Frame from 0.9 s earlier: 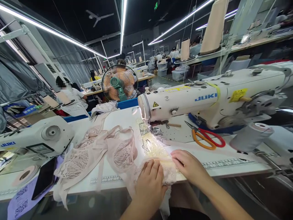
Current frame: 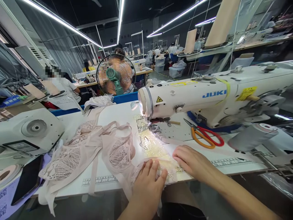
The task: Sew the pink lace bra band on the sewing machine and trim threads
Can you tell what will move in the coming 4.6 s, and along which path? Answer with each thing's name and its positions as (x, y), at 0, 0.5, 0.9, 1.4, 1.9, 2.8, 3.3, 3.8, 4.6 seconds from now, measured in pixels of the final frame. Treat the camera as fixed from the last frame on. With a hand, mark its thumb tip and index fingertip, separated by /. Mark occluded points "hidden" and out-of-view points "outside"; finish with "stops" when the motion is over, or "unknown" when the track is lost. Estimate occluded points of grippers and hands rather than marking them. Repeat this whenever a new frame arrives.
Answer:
pink lace bra: (127, 164) (127, 163) (126, 164) (126, 164) (128, 167) (128, 169) stops
left hand: (162, 180)/(166, 170) (163, 182)/(167, 174) (163, 187)/(170, 178) (163, 189)/(169, 180) (167, 206)/(175, 200) (168, 194)/(169, 196) (169, 192)/(168, 194) (172, 197)/(164, 193) (172, 198)/(164, 190)
right hand: (175, 156)/(174, 161) (172, 147)/(172, 152) (168, 163)/(167, 165) (170, 159)/(168, 163) (170, 171)/(171, 176) (174, 214)/(162, 204) (172, 196)/(169, 203) (173, 195)/(171, 206) (177, 185)/(181, 199)

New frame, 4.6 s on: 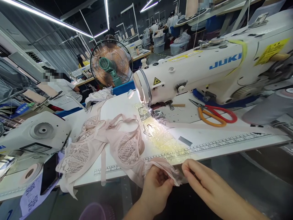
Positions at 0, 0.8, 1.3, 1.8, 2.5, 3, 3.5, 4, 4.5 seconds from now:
left hand: (178, 180)/(171, 173) (169, 180)/(171, 177) (175, 177)/(179, 181) (170, 183)/(167, 186) (164, 181)/(168, 185) (167, 184)/(164, 189) (168, 185)/(169, 188) (167, 185)/(166, 188) (165, 176)/(169, 175)
right hand: (184, 168)/(188, 180) (174, 174)/(186, 192) (179, 174)/(187, 190) (179, 174)/(180, 187) (175, 184)/(176, 186) (170, 174)/(174, 193) (175, 178)/(179, 188) (169, 178)/(172, 193) unknown

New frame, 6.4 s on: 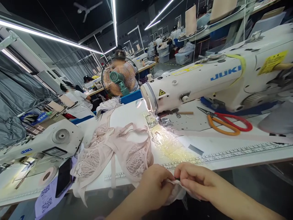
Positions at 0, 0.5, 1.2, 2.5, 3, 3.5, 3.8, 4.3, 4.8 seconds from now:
left hand: (168, 184)/(174, 184) (171, 191)/(172, 194) (172, 186)/(172, 189) (176, 191)/(177, 189) (171, 185)/(170, 185) (164, 173)/(165, 177) (159, 165)/(155, 171) (155, 163)/(149, 168) (160, 156)/(158, 158)
right hand: (179, 179)/(188, 189) (188, 193)/(185, 203) (192, 177)/(188, 186) unknown

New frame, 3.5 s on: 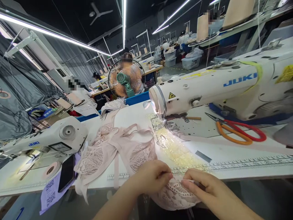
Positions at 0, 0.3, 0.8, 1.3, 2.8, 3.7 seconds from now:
left hand: (170, 177)/(171, 181) (165, 168)/(161, 174) (161, 165)/(155, 170) (166, 160)/(164, 161) (184, 187)/(185, 181) (184, 186)/(185, 183)
right hand: (182, 178)/(192, 192) (195, 174)/(204, 191) (192, 172)/(200, 189) (187, 174)/(192, 186) (196, 186)/(195, 190) (193, 182)/(193, 188)

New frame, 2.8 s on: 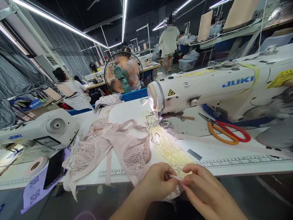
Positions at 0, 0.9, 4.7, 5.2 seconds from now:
pink lace bra: (138, 160) (138, 160) (139, 154) (138, 153)
left hand: (175, 183)/(176, 178) (175, 182)/(176, 179) (167, 173)/(169, 172) (164, 174)/(165, 174)

